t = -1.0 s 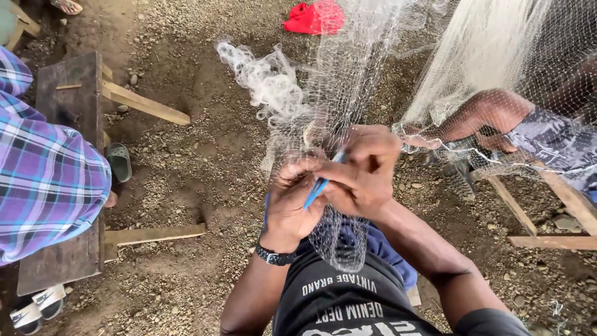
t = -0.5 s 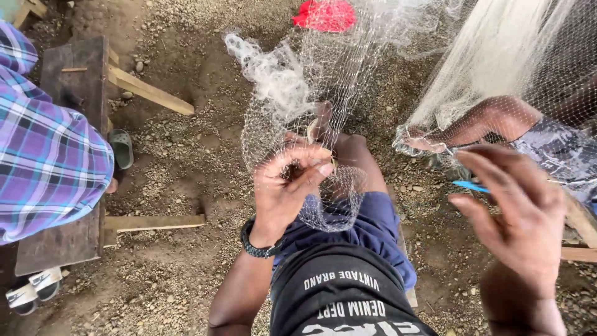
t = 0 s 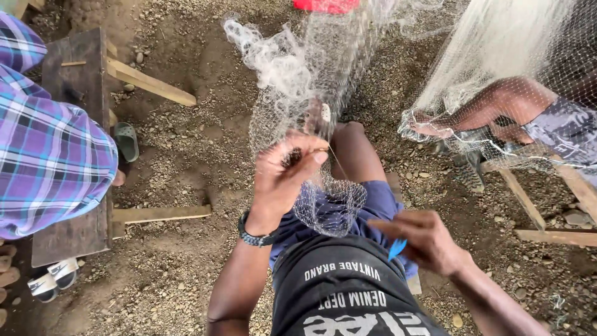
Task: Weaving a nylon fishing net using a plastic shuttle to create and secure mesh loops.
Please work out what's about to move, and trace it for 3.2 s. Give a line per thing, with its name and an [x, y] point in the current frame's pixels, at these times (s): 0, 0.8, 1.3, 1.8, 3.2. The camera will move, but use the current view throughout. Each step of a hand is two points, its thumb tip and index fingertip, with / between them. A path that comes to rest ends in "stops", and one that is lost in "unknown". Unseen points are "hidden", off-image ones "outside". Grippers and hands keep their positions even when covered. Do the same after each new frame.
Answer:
blue plastic netting shuttle: [398, 247] [329, 157] [335, 146] [343, 135] [343, 135]
clear nylon fishing net: [303, 131] [270, 117] [277, 118] [280, 147] [304, 131]
left hand: [323, 162]/[322, 144] [264, 123]/[279, 101] [260, 138]/[278, 117] [269, 191]/[289, 172] [302, 140]/[313, 134]
right hand: [395, 232]/[376, 223] [309, 184]/[330, 139] [291, 206]/[291, 169] [320, 192]/[317, 149] [294, 240]/[296, 246]

